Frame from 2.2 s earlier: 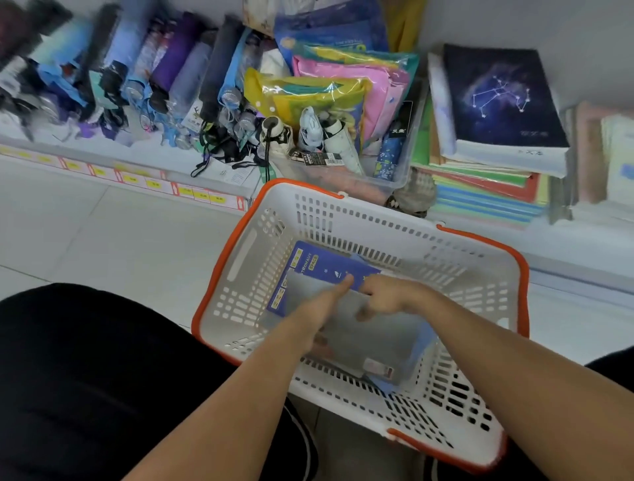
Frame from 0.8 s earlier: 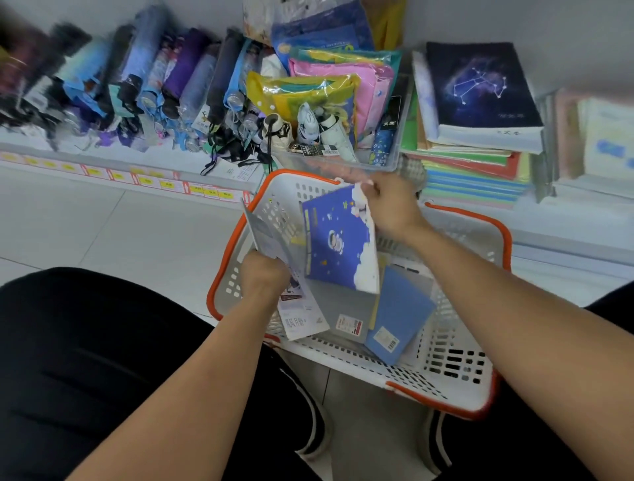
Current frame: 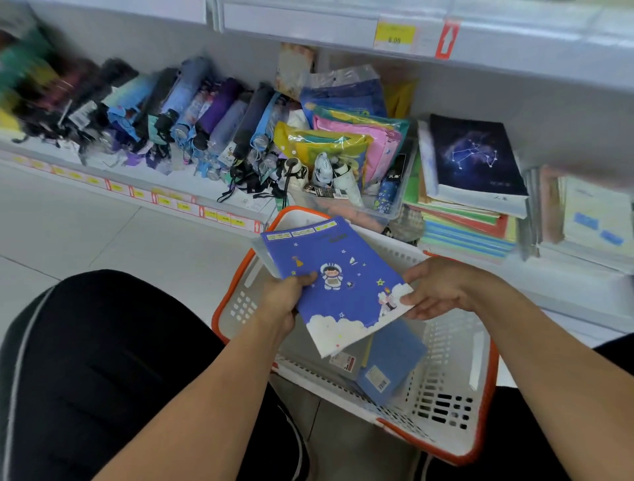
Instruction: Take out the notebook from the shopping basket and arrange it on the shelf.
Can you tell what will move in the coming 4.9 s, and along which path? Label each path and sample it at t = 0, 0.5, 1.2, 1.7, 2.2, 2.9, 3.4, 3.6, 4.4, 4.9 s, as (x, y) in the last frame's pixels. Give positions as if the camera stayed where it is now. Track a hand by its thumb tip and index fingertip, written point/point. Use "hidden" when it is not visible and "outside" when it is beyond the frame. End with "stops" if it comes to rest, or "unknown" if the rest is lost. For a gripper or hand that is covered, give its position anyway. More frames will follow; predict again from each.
gray notebook with picture cover: (263, 254) (349, 189) outside hidden hidden hidden hidden hidden hidden hidden
blue astronaut notebook: (337, 283) (351, 273) (441, 23) outside outside hidden hidden hidden hidden hidden
gray notebook with barcode sticker: (332, 359) (332, 359) (332, 359) (332, 359) (332, 359) (332, 359) (324, 303) (324, 312) (328, 290) (323, 272)
yellow notebook: (354, 275) (354, 275) (354, 275) (354, 275) (354, 275) (354, 275) (354, 275) (354, 275) (354, 275) (346, 315)
left hand: (321, 276)/(314, 269) (342, 265)/(334, 247) outside outside outside (335, 256)/(332, 262) (339, 319)/(334, 327) (332, 325)/(328, 334) (329, 306)/(328, 310) (309, 290)/(302, 291)
right hand: (405, 307)/(398, 295) (370, 265)/(367, 241) outside outside outside (376, 304)/(386, 310) (355, 331)/(372, 298) (359, 334)/(375, 316) (349, 293)/(350, 296) (367, 316)/(379, 302)

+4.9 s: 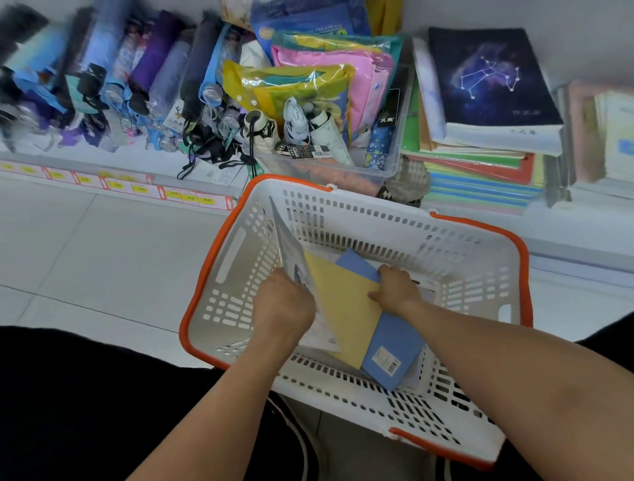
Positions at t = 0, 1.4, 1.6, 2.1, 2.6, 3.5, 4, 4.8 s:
gray notebook with barcode sticker: (297, 273) (193, 320) hidden hidden hidden hidden hidden hidden
yellow notebook: (342, 305) (342, 278) (368, 42) hidden hidden hidden hidden hidden
blue notebook with barcode: (388, 332) (388, 332) (388, 332) hidden hidden hidden hidden (363, 317)
left hand: (293, 281)/(285, 281) (233, 262)/(220, 252) (231, 233)/(244, 233) outside unknown
right hand: (368, 293)/(381, 274) (368, 190)/(371, 191) (470, 37)/(473, 37) outside/(522, 52) unknown

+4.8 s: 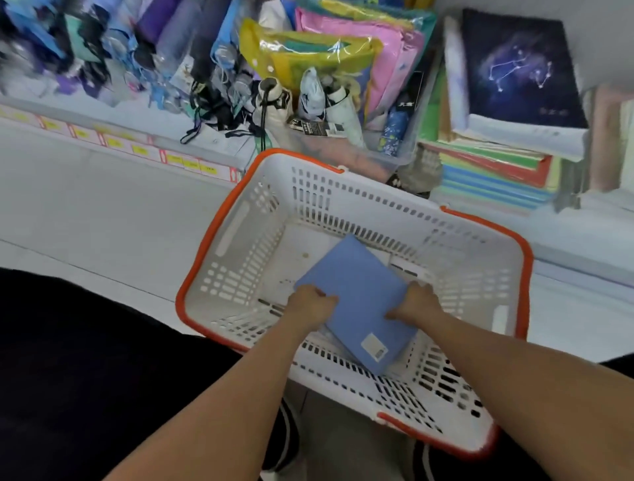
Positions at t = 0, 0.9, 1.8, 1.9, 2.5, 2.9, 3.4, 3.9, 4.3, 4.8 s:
blue notebook with barcode: (357, 303) (284, 268) (255, 202) (195, 155) hidden hidden hidden hidden hidden hidden
white notebook with small drawing: (302, 253) (332, 280) (345, 185) (334, 172) outside hidden hidden hidden hidden hidden
gray-brown notebook with photo cover: hidden (386, 364) (386, 364) (386, 364) (386, 364) (386, 364) (386, 364) (386, 364) (386, 364) (355, 302)
left hand: (339, 295)/(328, 305) (287, 278)/(289, 283) (227, 190)/(271, 185) (217, 158)/(268, 159) unknown
right hand: (381, 319)/(403, 298) (356, 290)/(358, 299) (426, 210)/(420, 199) (417, 207)/(409, 193) outside unknown

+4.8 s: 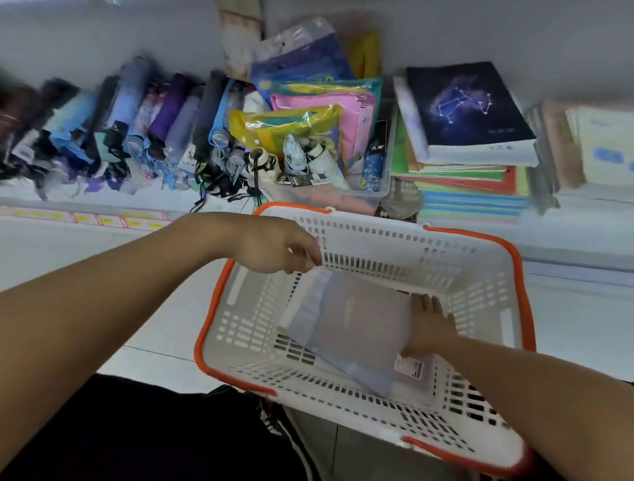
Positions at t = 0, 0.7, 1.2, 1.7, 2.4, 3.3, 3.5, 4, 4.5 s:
gray-brown notebook with photo cover: (367, 332) (304, 298) (247, 250) (254, 262) (194, 264) outside hidden hidden hidden
light blue cloud notebook: (309, 312) (309, 312) (345, 330) (348, 332) (361, 267) (190, 169) (176, 97) hidden outside
left hand: (310, 264)/(319, 267) (324, 263)/(298, 280) (239, 232)/(274, 211) (250, 240)/(289, 225) (198, 227)/(234, 222) (146, 75)/(173, 60) outside outside outside
right hand: (399, 356)/(419, 301) (306, 258)/(313, 283) (379, 340)/(391, 304) (391, 338)/(419, 326) (368, 222)/(362, 217) (323, 156)/(323, 166) (303, 88)/(295, 86) outside outside

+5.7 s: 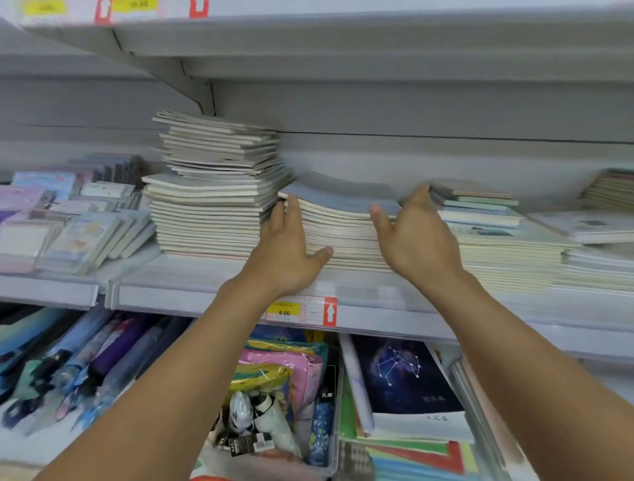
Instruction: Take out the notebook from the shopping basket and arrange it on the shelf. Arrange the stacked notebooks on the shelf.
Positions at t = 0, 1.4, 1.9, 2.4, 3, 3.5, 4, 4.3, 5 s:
pale lilac illustrated notebook: hidden outside outside outside outside outside hidden hidden (343, 158)
white notebook with green spine: outside outside outside outside outside outside (211, 388) (287, 276) (356, 171)
left hand: (331, 247)/(294, 196) outside unknown
right hand: (379, 206)/(416, 192) outside outside outside (375, 398)/(347, 394) outside/(341, 420) (311, 411)/(291, 366) (359, 316)/(345, 293) (389, 140)/(396, 169)

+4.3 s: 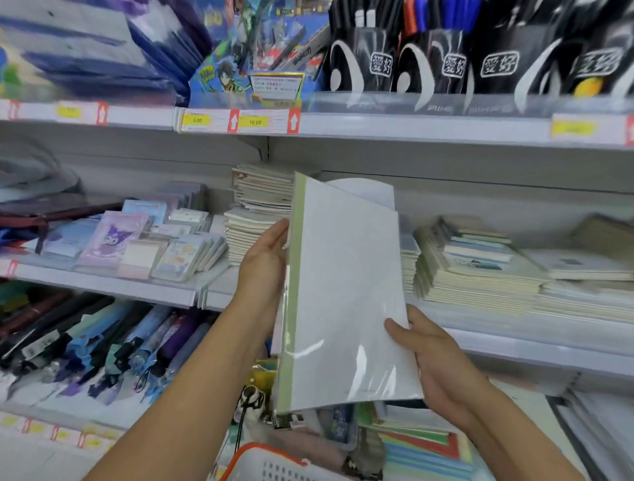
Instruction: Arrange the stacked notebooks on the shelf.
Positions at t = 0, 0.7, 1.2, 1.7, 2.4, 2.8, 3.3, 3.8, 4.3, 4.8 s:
pale lilac illustrated notebook: (362, 191) (377, 238) hidden hidden hidden hidden hidden hidden hidden hidden
white notebook with green spine: (345, 296) (385, 220) (374, 230) stops
left hand: (297, 249)/(295, 225) (363, 238)/(340, 202) (341, 228)/(333, 215) (352, 231)/(341, 217) (355, 245)/(345, 230) (351, 240)/(343, 227) (355, 240)/(337, 218) (363, 252)/(344, 232) stops
right hand: (386, 322)/(377, 307) (409, 200)/(414, 216) (409, 210)/(404, 226) (390, 246)/(397, 234) (391, 252)/(393, 241) (393, 248)/(394, 238) (394, 241)/(396, 236) (391, 254)/(395, 246) (394, 258)/(399, 248) (385, 271)/(400, 253)

